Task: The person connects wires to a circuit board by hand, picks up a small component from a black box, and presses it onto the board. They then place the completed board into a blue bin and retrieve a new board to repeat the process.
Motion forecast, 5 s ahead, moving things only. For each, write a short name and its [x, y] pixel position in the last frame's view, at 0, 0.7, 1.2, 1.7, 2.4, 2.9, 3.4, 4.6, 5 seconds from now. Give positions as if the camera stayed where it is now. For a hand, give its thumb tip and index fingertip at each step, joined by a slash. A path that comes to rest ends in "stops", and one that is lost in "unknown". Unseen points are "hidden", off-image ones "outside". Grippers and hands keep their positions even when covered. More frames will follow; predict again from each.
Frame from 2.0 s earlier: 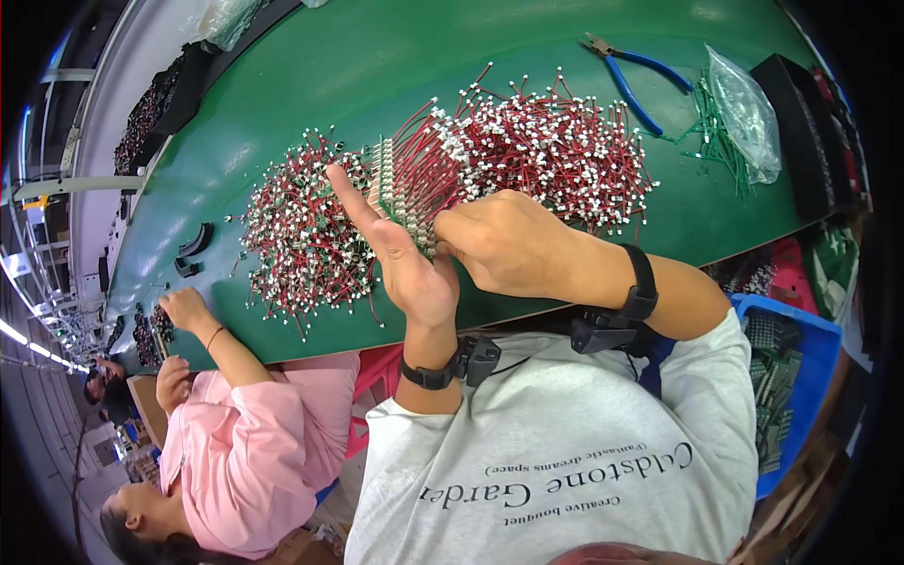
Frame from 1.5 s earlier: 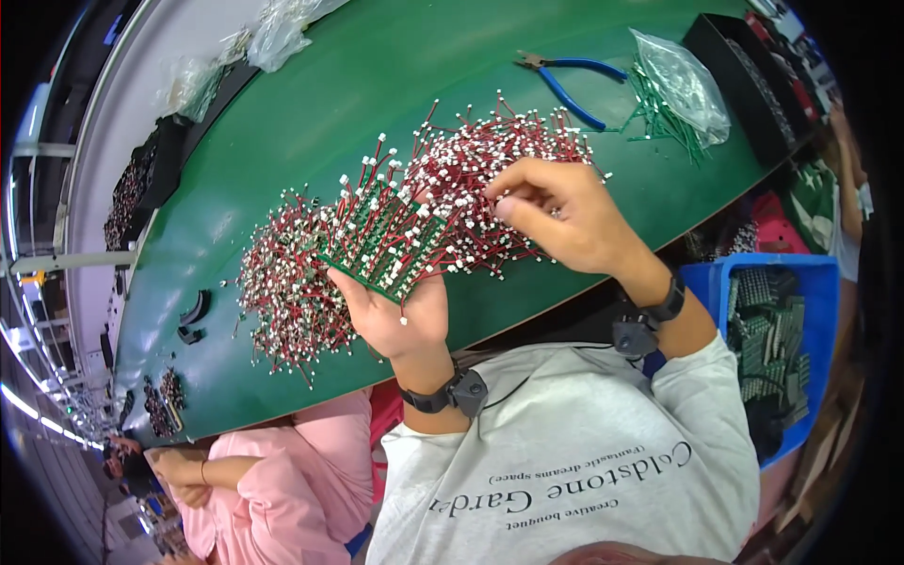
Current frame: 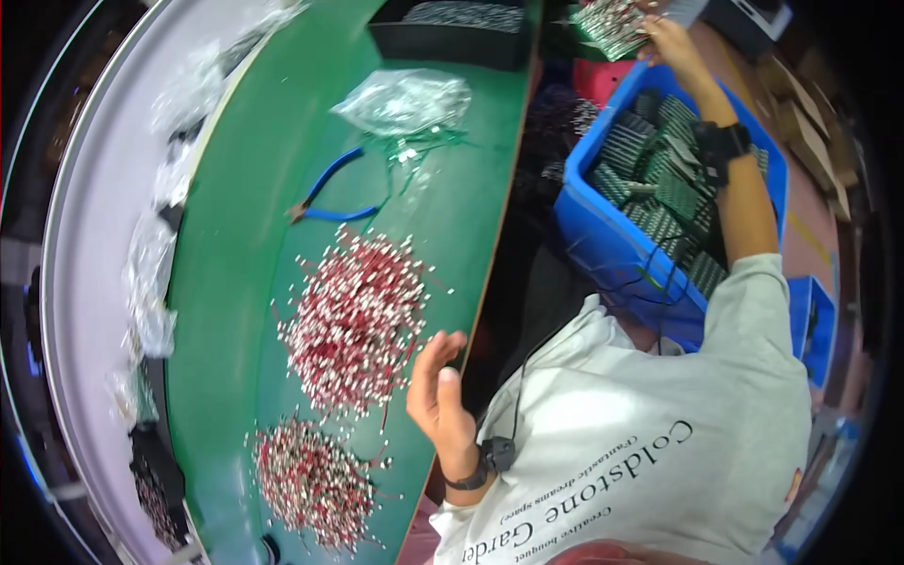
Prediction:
circuit board with red wires: [613, 25] [562, 90] hidden hidden hidden hidden hidden hidden hidden
black box of small components: [455, 28] [455, 28] [455, 28] [455, 28] [449, 31] [451, 105] [429, 149] [440, 159] [455, 178]
green circuit board without wires: hidden hidden hidden hidden hidden hidden hidden [613, 84] [447, 149]
left hand: [445, 369]/[435, 334] [454, 368]/[447, 355] [473, 373]/[453, 363] [477, 366]/[459, 355] [466, 360]/[460, 346] [453, 365]/[451, 347] [441, 367]/[434, 354] [499, 247]/[486, 271] [488, 269]/[400, 227]
right hand: [635, 26]/[629, 29] [560, 79]/[568, 84] [537, 146]/[545, 148] [546, 1]/[547, 13] [524, 13]/[523, 13] [510, 42]/[483, 30] [497, 40]/[478, 34] [630, 125]/[601, 49] [475, 196]/[407, 87]

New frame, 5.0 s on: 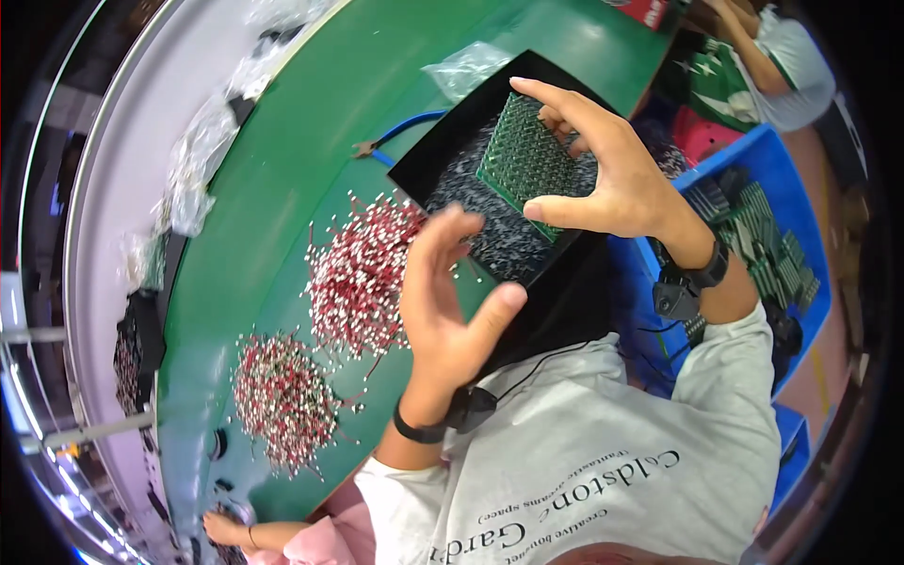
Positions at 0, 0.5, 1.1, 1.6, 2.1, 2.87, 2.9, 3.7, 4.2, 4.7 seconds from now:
green circuit board without wires: [531, 158] [467, 137] [488, 162] [500, 160] [485, 164] [478, 161] [474, 160] [478, 158] [489, 177] [480, 171]
left hand: [522, 284]/[459, 210] [401, 113]/[468, 79] [435, 109]/[507, 109] [452, 101]/[518, 116] [444, 106]/[514, 116] [443, 108]/[503, 119] [438, 107]/[498, 116] [433, 109]/[505, 121] [452, 117]/[515, 148] [437, 113]/[507, 141]
right hand: [539, 211]/[516, 82] [510, 138]/[503, 77] [521, 121]/[513, 112] [545, 121]/[540, 115] [529, 137]/[519, 125] [528, 133]/[526, 125] [534, 132]/[534, 124] [527, 123]/[526, 114] [499, 127]/[496, 123] [484, 139]/[480, 128]

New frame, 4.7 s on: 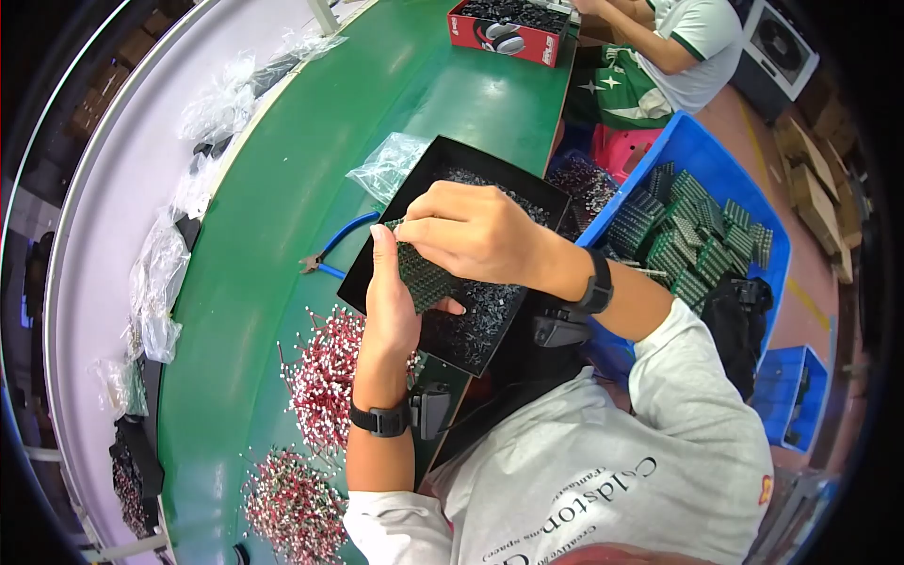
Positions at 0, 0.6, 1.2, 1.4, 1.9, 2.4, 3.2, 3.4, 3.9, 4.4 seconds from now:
green circuit board without wires: [421, 268] [419, 269] [415, 263] [417, 262] [423, 262] [414, 259] stops
left hand: [371, 224]/[440, 232] [370, 225]/[437, 234] [367, 225]/[436, 225] [367, 224]/[436, 227] [373, 224]/[435, 222] [365, 223]/[421, 207] [363, 223]/[403, 215] [358, 221]/[415, 216] [355, 223]/[410, 207] [345, 225]/[418, 200]
right hand: [418, 240]/[411, 234] [416, 241]/[408, 234] [420, 236]/[423, 228] [419, 231]/[421, 225] [427, 228]/[425, 222] [446, 221]/[442, 210] [412, 228]/[410, 223] [412, 228]/[409, 220] [456, 228]/[456, 215] [443, 220]/[440, 212]

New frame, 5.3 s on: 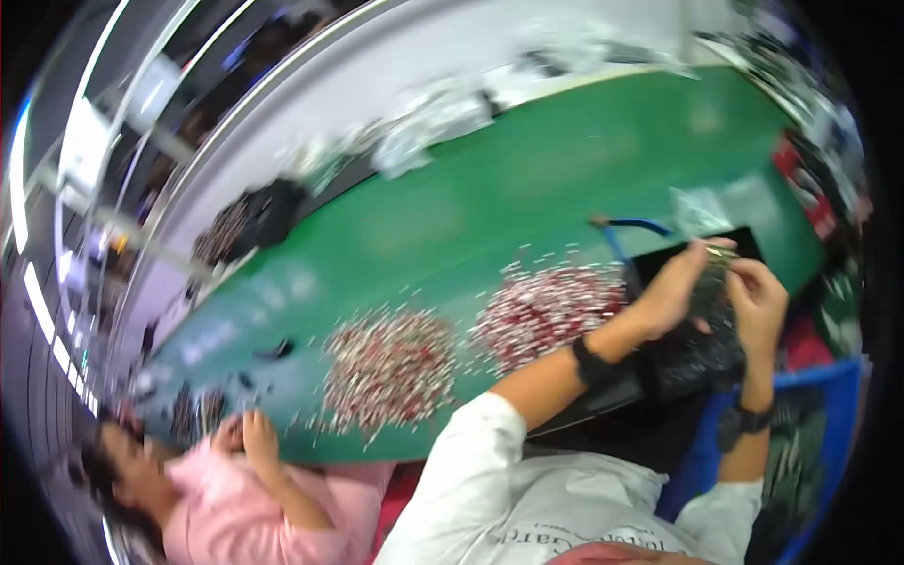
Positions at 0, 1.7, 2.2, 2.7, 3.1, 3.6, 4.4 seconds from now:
green circuit board without wires: [712, 280] hidden [685, 277] [682, 283] [683, 289] [681, 283] [672, 292]
left hand: [685, 233]/[718, 242] [704, 248]/[708, 257] [671, 230]/[706, 240] [669, 229]/[701, 245] [674, 234]/[707, 254] [671, 230]/[700, 248] [672, 238]/[699, 257]

